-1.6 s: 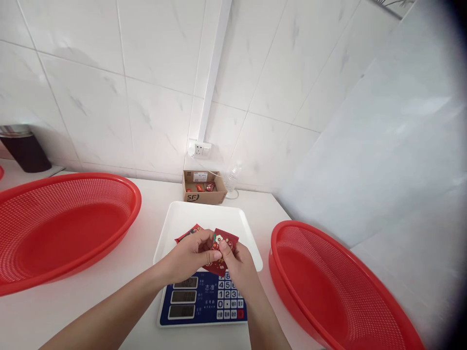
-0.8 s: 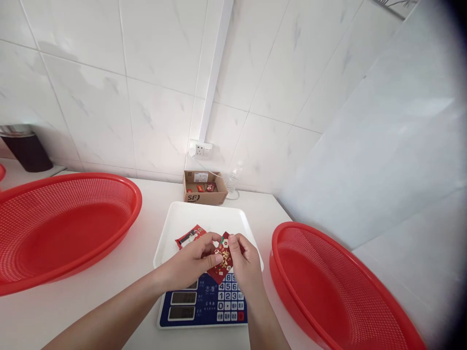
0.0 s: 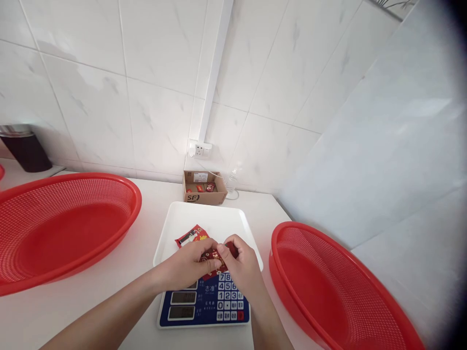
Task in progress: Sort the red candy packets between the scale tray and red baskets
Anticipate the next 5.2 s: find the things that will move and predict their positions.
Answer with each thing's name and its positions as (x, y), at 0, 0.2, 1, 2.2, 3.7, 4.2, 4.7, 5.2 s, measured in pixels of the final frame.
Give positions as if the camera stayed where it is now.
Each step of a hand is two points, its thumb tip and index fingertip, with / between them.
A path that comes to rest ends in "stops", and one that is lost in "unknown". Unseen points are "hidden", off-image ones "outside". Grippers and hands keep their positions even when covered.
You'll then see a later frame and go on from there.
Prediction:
dark red floral candy packet: (217, 257) (216, 263) (215, 252) (220, 258) (220, 246) (221, 248) (222, 251) (225, 250)
left hand: (221, 259)/(221, 261) (224, 262)/(224, 261) (220, 246)/(213, 255) (222, 254)/(215, 259) (217, 236)/(214, 255) (224, 249)/(221, 260) (222, 252)/(220, 258) (221, 252)/(218, 265)
right hand: (219, 244)/(226, 256) (222, 241)/(226, 257) (220, 246)/(220, 254) (230, 240)/(227, 252) (226, 240)/(219, 244) (222, 249)/(217, 250) (222, 247)/(220, 251) (224, 244)/(218, 243)

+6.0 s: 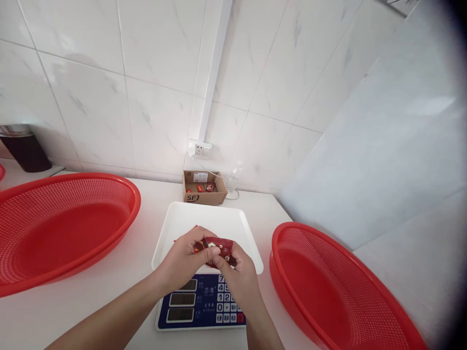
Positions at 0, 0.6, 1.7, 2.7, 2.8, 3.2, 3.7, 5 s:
dark red floral candy packet: (217, 250) (218, 251) (222, 249) (223, 252) (220, 253) (218, 248) (220, 256) (228, 245)
left hand: (220, 247)/(220, 246) (214, 239)/(207, 248) (220, 243)/(217, 265) (220, 245)/(214, 266) (220, 244)/(214, 265) (223, 248)/(217, 257) (220, 238)/(215, 256) (205, 252)/(212, 245)
right hand: (214, 250)/(212, 249) (213, 252)/(211, 247) (225, 245)/(217, 251) (219, 248)/(215, 256) (222, 247)/(215, 255) (226, 246)/(218, 254) (234, 241)/(227, 253) (235, 237)/(236, 248)

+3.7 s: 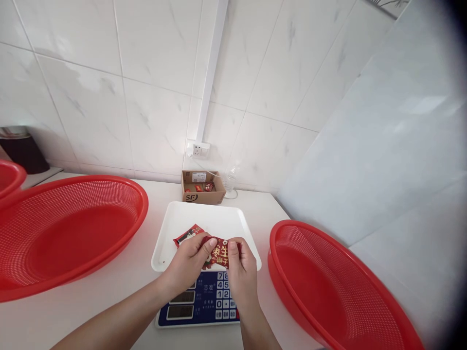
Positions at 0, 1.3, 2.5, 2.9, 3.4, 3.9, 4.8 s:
dark red floral candy packet: (218, 253) (227, 243) (236, 239) stops
small red candy packet: hidden (206, 256) (217, 251) (219, 250) (221, 255) (215, 244) (217, 251)
left hand: (218, 236)/(214, 253) (204, 250)/(211, 243) (216, 255)/(226, 247) (217, 246)/(212, 264) (218, 243)/(214, 257) (211, 236)/(211, 244) (216, 237)/(212, 249)
right hand: (232, 238)/(225, 250) (233, 235)/(235, 246) (219, 247)/(219, 261) (225, 246)/(224, 263) (231, 247)/(226, 267) (222, 240)/(223, 250) (223, 246)/(224, 254)

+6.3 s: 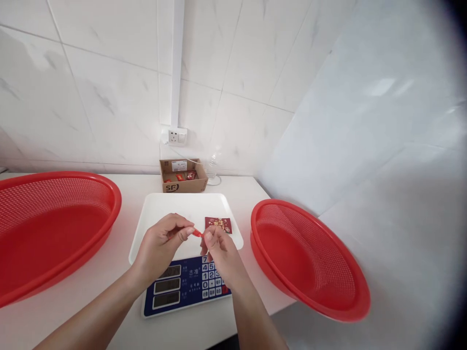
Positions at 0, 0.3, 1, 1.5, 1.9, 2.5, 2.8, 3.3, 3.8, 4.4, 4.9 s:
small red candy packet: (198, 233) (199, 237) (196, 237) (194, 235) (194, 241) hidden hidden hidden (192, 244) stops
large red packet with yellow characters: (164, 225) (164, 225) (164, 225) (164, 225) (173, 231) (188, 228) (186, 239) (187, 238) (188, 224) (184, 224) (191, 215)
left hand: (192, 228)/(193, 230) (199, 231)/(195, 235) (191, 225)/(187, 237) (191, 230)/(191, 245) (174, 236)/(177, 218) (193, 241)/(190, 208) (189, 224)/(191, 226) (193, 224)/(195, 225) (191, 220)/(195, 215) (187, 214)/(191, 212) (192, 220)/(197, 222)
right hand: (204, 231)/(201, 242) (205, 231)/(205, 238) (205, 228)/(208, 236) (199, 231)/(203, 238) (203, 233)/(204, 241) (201, 221)/(200, 227) (200, 228)/(199, 233) (201, 226)/(202, 233) (199, 224)/(199, 226) (196, 227)/(192, 223) (200, 223)/(197, 226)

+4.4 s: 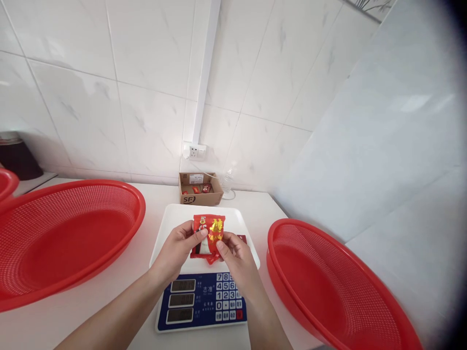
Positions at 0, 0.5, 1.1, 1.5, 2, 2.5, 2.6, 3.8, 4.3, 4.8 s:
large red packet with yellow characters: (209, 236) (215, 228) (213, 229) (213, 229) (213, 227) (216, 227) (216, 227) (218, 228) (215, 233) (218, 236)
left hand: (208, 227)/(211, 225) (212, 233)/(215, 236) (213, 233)/(213, 238) (213, 234)/(214, 237) (213, 235)/(215, 237) (213, 237)/(212, 244) (214, 237)/(212, 245) (215, 238)/(213, 247) (217, 242)/(217, 250) (222, 249)/(218, 253)
right hand: (216, 241)/(211, 236) (220, 237)/(215, 239) (217, 238)/(212, 240) (218, 238)/(213, 238) (217, 238)/(213, 238) (222, 235)/(218, 240) (222, 235)/(218, 240) (221, 238)/(215, 241) (222, 239)/(214, 251) (225, 238)/(216, 251)

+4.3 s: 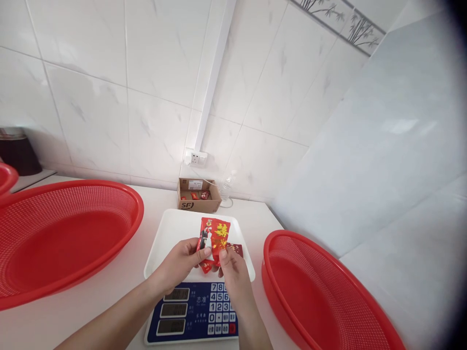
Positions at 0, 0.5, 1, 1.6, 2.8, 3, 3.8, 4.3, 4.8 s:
large red packet with yellow characters: (214, 240) (217, 244) (216, 245) (212, 248) (212, 249) (213, 248) (199, 265) (220, 241) (208, 232)
left hand: (215, 249)/(214, 258) (219, 257)/(215, 261) (217, 251)/(214, 261) (211, 233)/(213, 238) (214, 236)/(221, 241) (213, 235)/(219, 242) (199, 256)/(201, 260) (217, 260)/(218, 242) (205, 227)/(207, 222)
right hand: (220, 247)/(210, 259) (223, 246)/(213, 259) (216, 251)/(210, 259) (221, 248)/(214, 266) (226, 248)/(223, 268) (226, 247)/(223, 266) (202, 271)/(195, 275) (217, 253)/(215, 259) (222, 239)/(220, 233)

